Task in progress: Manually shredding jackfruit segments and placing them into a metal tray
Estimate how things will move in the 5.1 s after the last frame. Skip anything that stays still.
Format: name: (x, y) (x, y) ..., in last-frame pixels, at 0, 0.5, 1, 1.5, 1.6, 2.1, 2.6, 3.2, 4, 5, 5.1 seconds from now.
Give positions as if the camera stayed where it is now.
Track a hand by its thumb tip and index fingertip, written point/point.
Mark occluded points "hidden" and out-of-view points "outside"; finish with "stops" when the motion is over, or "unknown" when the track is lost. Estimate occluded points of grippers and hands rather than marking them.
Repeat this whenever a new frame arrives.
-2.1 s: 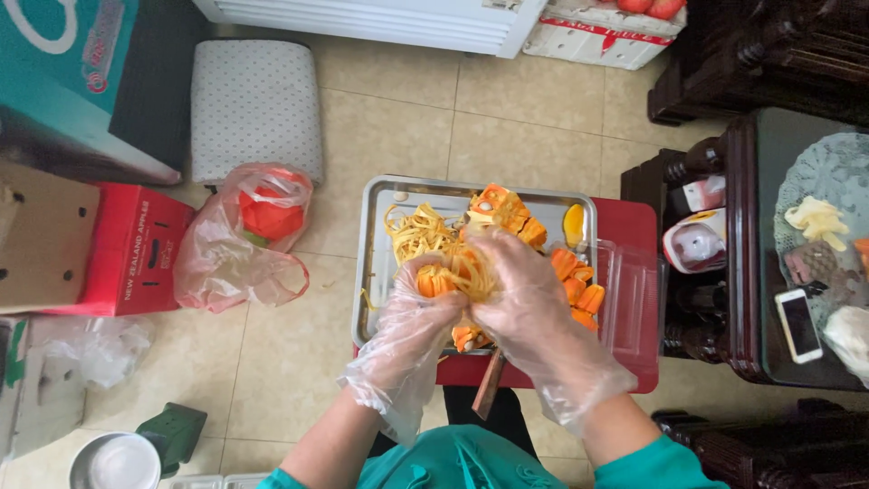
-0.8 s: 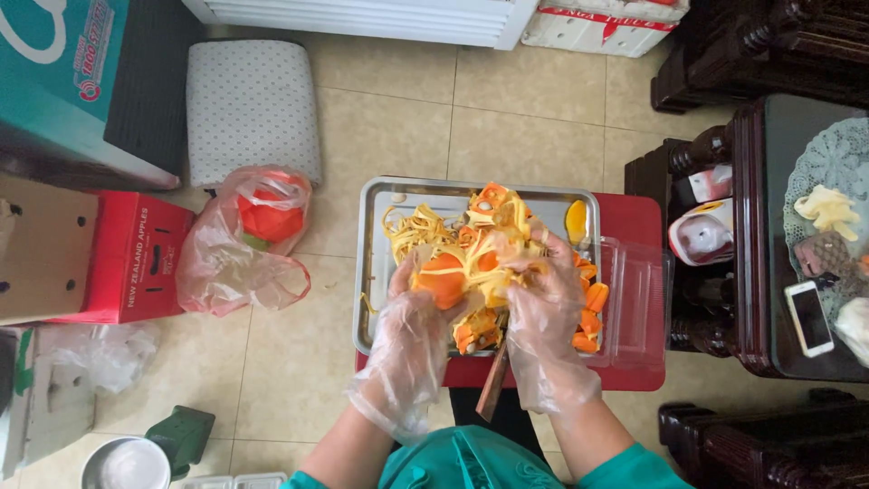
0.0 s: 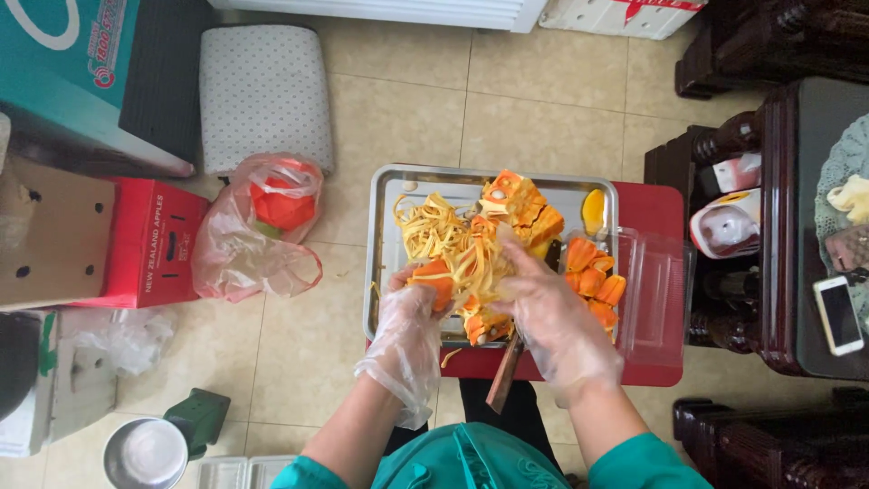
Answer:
orange jackfruit segment: (433, 281) (447, 295) (445, 287) (438, 289) (439, 289) (436, 274) (469, 269) (463, 279) (465, 264) (457, 271) (460, 277)
left hand: (438, 299)/(421, 264) (445, 309)/(437, 275) (441, 302)/(443, 268) (425, 297)/(440, 266) (426, 295)/(438, 267) (442, 299)/(420, 219) (457, 286)/(446, 238) (442, 271)/(445, 251) (479, 311)/(469, 222) (469, 278)/(460, 247) (471, 279)/(469, 249)
right hand: (493, 277)/(493, 234) (475, 300)/(469, 260) (465, 293)/(450, 271) (473, 295)/(455, 268) (468, 293)/(458, 270) (485, 265)/(479, 236) (483, 284)/(494, 259) (518, 271)/(521, 220) (504, 279)/(493, 246) (507, 302)/(503, 285) (512, 301)/(505, 283)

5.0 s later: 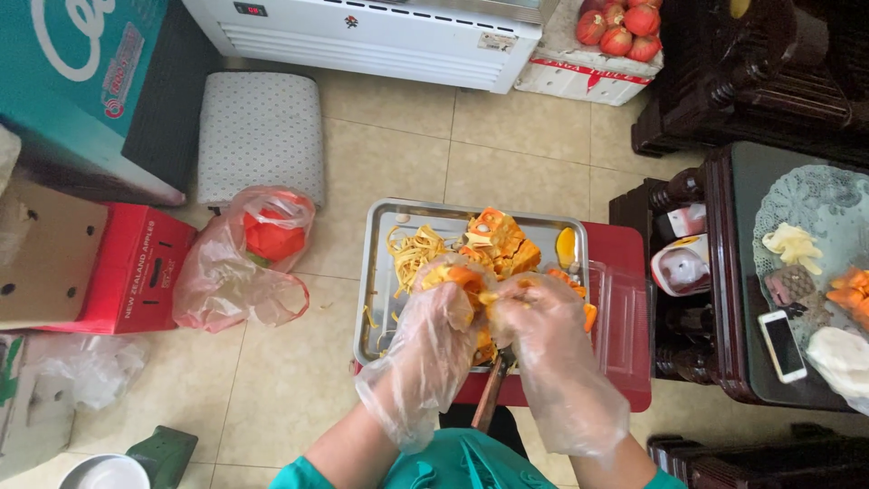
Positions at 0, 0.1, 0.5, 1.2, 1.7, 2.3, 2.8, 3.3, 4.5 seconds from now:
orange jackfruit segment: (458, 285) (460, 290) (458, 302) (468, 315) (448, 299) (416, 305) (413, 308) (390, 314) (405, 315)
left hand: (468, 291)/(460, 266) (470, 292)/(467, 268) (481, 322)/(444, 282) (497, 330)/(459, 292) (460, 309)/(441, 292) (422, 295)/(418, 283) (418, 315)/(410, 289) (395, 322)/(390, 311) (407, 310)/(406, 302)
right hand: (501, 312)/(497, 298) (505, 310)/(500, 295) (508, 308)/(492, 292) (481, 309)/(484, 295) (483, 317)/(483, 305) (500, 313)/(501, 304) (454, 303)/(459, 302) (470, 311)/(472, 291) (472, 304)/(479, 332)

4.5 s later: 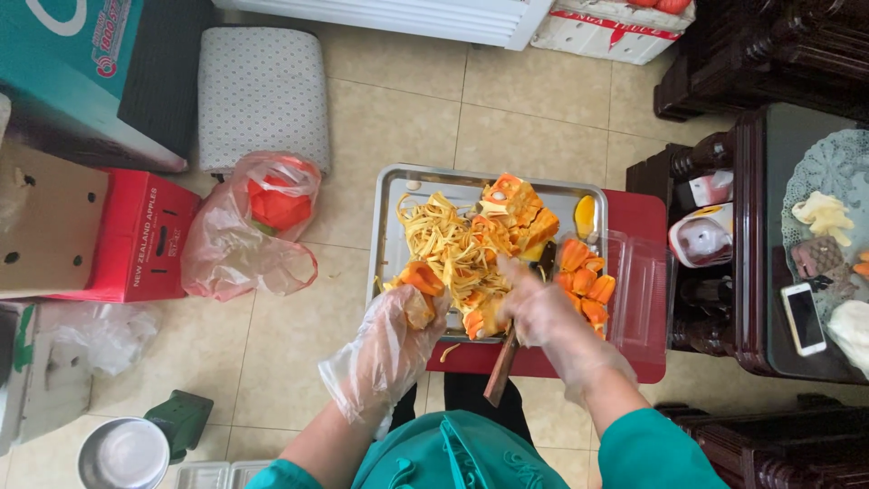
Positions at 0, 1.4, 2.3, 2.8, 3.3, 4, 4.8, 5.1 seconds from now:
orange jackfruit segment: (417, 287) (411, 299) (419, 299) (456, 299) (389, 282) (473, 326) (486, 317) (494, 294)
small orange jackfruit pod: hidden hidden hidden (476, 293) (537, 294) (622, 264) (606, 256) hidden
left hand: (419, 282)/(417, 273) (414, 297)/(409, 285) (425, 300)/(420, 285) (467, 302)/(465, 294) (384, 277)/(382, 287) (482, 325)/(471, 329) (515, 330)/(505, 299) (486, 258)/(509, 262)
right hand: (489, 275)/(495, 305) (496, 318)/(497, 304) (476, 290)/(468, 284) (488, 297)/(442, 270) (522, 308)/(506, 297) (615, 283)/(616, 247) (618, 255)/(621, 236) (505, 303)/(489, 274)

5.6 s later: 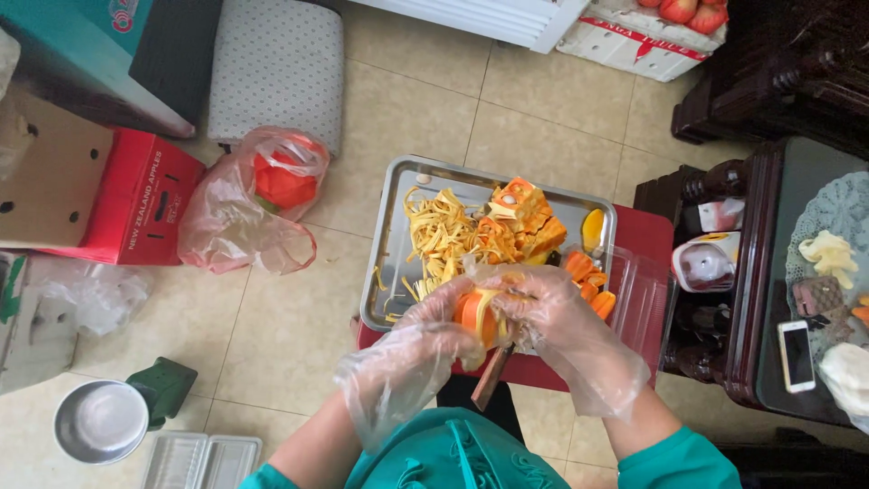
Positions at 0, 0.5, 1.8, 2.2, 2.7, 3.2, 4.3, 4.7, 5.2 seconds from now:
orange jackfruit segment: (477, 312) (465, 322) (466, 311) (462, 310) (446, 283) (433, 277) (458, 289) (467, 305) (466, 311)
left hand: (476, 358)/(477, 279) (477, 361)/(486, 298) (478, 339)/(479, 301) (448, 289)/(474, 286) (445, 268)/(492, 276) (403, 257)/(430, 238) (475, 315)/(459, 277) (458, 316)/(467, 290) (471, 322)/(479, 293)
right hand: (490, 299)/(477, 289) (484, 309)/(484, 294) (500, 307)/(487, 299) (507, 282)/(495, 290) (533, 267)/(514, 258) (505, 260)/(503, 246) (473, 287)/(474, 286) (484, 310)/(469, 290) (498, 314)/(481, 294)

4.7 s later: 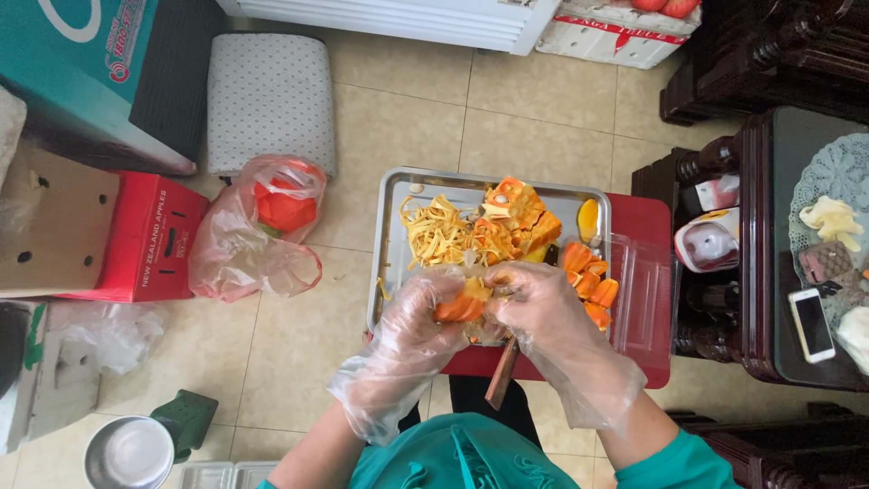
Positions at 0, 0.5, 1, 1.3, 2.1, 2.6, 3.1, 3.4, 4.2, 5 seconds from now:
orange jackfruit segment: (463, 303) (464, 309) (447, 307) (401, 275) (451, 260) (516, 256) (564, 254) (585, 278) (614, 250) (597, 250)
left hand: (456, 314)/(459, 286) (469, 319)/(472, 289) (431, 316)/(452, 277) (396, 272)/(415, 256) (453, 250)/(431, 233) (480, 271)/(460, 236) (488, 285)/(489, 255) (517, 304)/(502, 323) (459, 296)/(458, 305) (464, 296)/(456, 298)
right hand: (481, 307)/(465, 289) (496, 309)/(477, 291) (498, 301)/(492, 295) (520, 283)/(510, 271) (469, 283)/(474, 246) (499, 282)/(500, 260) (585, 252)/(544, 249) (592, 282)/(551, 293) (608, 255)/(635, 237) (604, 227)/(597, 253)

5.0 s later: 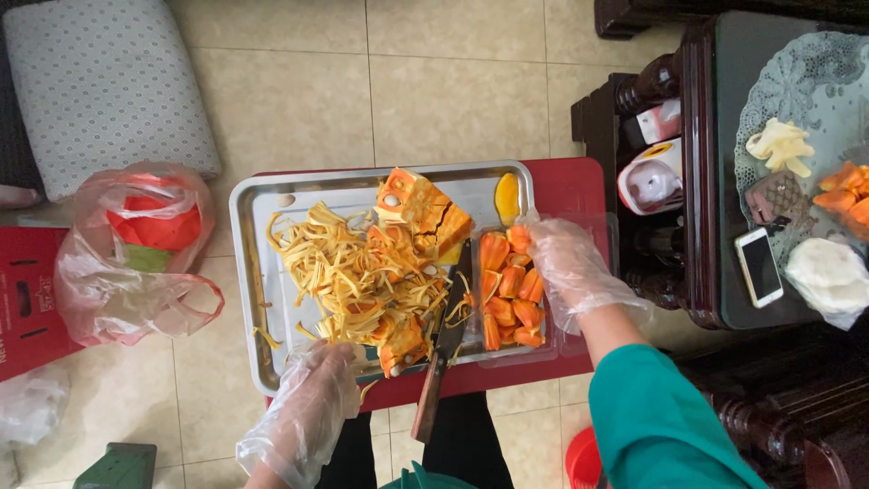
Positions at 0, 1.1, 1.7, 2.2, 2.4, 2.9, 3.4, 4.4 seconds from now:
jackfruit segment with yellow fibers: hidden hidden hidden (362, 309) (348, 320) (348, 347) (331, 390) (347, 363)
left hand: (351, 348)/(341, 353) (295, 342)/(318, 343) (292, 404)/(309, 366) (337, 324)/(341, 321) (338, 320)/(344, 323) (309, 321)/(337, 308) (326, 359)/(347, 334) (197, 358)/(274, 322)
right hand: (522, 214)/(521, 241) (449, 324)/(447, 308) (344, 313)/(358, 320) (380, 321)/(392, 294) (393, 325)/(389, 287) (368, 319)/(367, 316) (370, 359)/(362, 357) (354, 326)/(373, 308)

